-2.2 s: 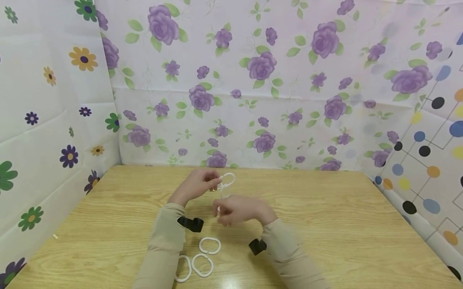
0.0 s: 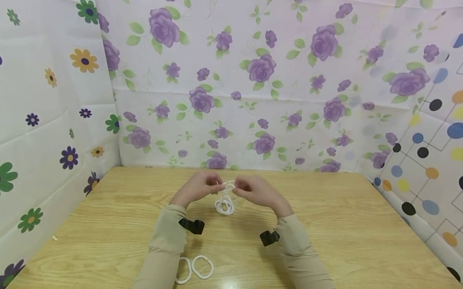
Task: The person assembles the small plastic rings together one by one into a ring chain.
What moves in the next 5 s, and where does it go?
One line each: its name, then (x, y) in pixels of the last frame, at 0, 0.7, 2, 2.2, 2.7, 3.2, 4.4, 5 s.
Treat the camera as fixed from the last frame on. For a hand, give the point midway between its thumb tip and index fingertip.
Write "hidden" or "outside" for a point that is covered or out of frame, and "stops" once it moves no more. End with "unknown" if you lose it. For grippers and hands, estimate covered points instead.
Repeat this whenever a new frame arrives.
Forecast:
white plastic ring: (203, 267) (203, 267) (203, 267) (203, 267) (203, 267) (203, 267) (203, 267) (198, 278)
right hand: (232, 190) (236, 184) (238, 182) (237, 183) (234, 188) (235, 187) (202, 261) (197, 273)

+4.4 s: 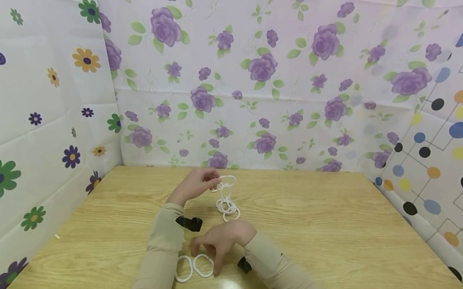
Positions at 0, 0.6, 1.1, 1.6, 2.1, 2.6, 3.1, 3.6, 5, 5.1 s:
white plastic ring: (203, 266) (199, 276) (201, 281) (217, 271) (217, 233) (228, 203) (237, 195) (237, 194) (234, 185) (234, 183)
right hand: (203, 260) (199, 272) (200, 276) (213, 257) (218, 223) (227, 196) (235, 187) (235, 185) (235, 178) (235, 177)

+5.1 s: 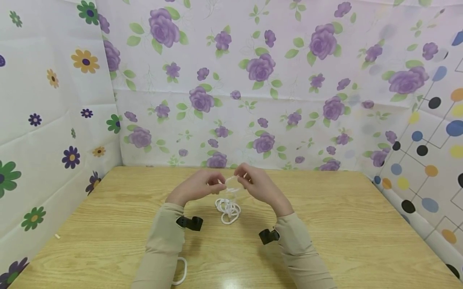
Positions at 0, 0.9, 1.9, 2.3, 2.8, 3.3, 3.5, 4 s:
white plastic ring chain: (229, 206) (225, 203) (221, 197) (225, 205) stops
white plastic ring: (233, 182) (218, 181) (218, 182) (220, 182) stops
white plastic ring: (179, 271) (179, 271) (207, 236) (225, 197) (231, 176) (230, 177) (229, 177) (227, 173)
left hand: (224, 185) (209, 182) (209, 181) (210, 182) (214, 183) (216, 184) stops
right hand: (233, 177) (194, 256) (215, 233) (229, 198) (233, 183) (232, 183) (232, 182) (230, 180)

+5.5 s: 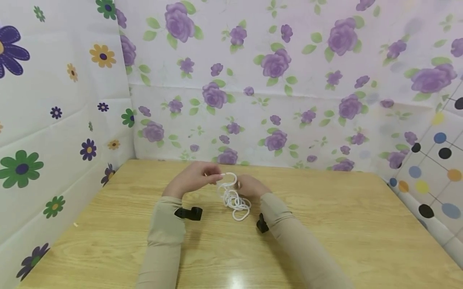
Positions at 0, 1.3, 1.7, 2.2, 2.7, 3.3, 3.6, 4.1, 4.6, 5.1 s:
white plastic ring chain: (235, 200) (235, 201) (236, 202) (239, 203) (239, 204) (242, 199) (246, 193) (255, 186) (272, 186) (283, 192)
white plastic ring: hidden (249, 190) (244, 189) (244, 184) (243, 181) (253, 169) (257, 155) (272, 146) (303, 140) (333, 146)
left hand: (220, 177) (223, 179) (227, 181) (233, 183) (232, 179) (231, 183) (237, 191) (248, 198) (247, 204) (233, 204)
right hand: (233, 189) (243, 180) (239, 179) (239, 178) (241, 173) (257, 164) (263, 153) (277, 146) (307, 140) (336, 146)

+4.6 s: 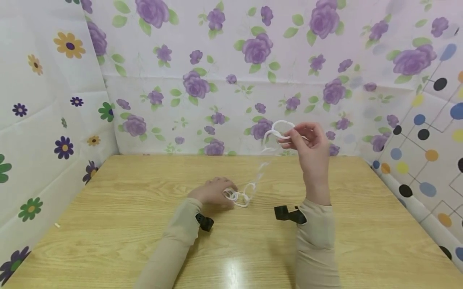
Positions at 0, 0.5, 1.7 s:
white plastic ring chain: (256, 177) (267, 182) (245, 192)
white plastic ring: (284, 129) (314, 134) (307, 194)
left hand: (233, 195) (220, 196) (183, 192)
right hand: (287, 130) (317, 134) (306, 189)

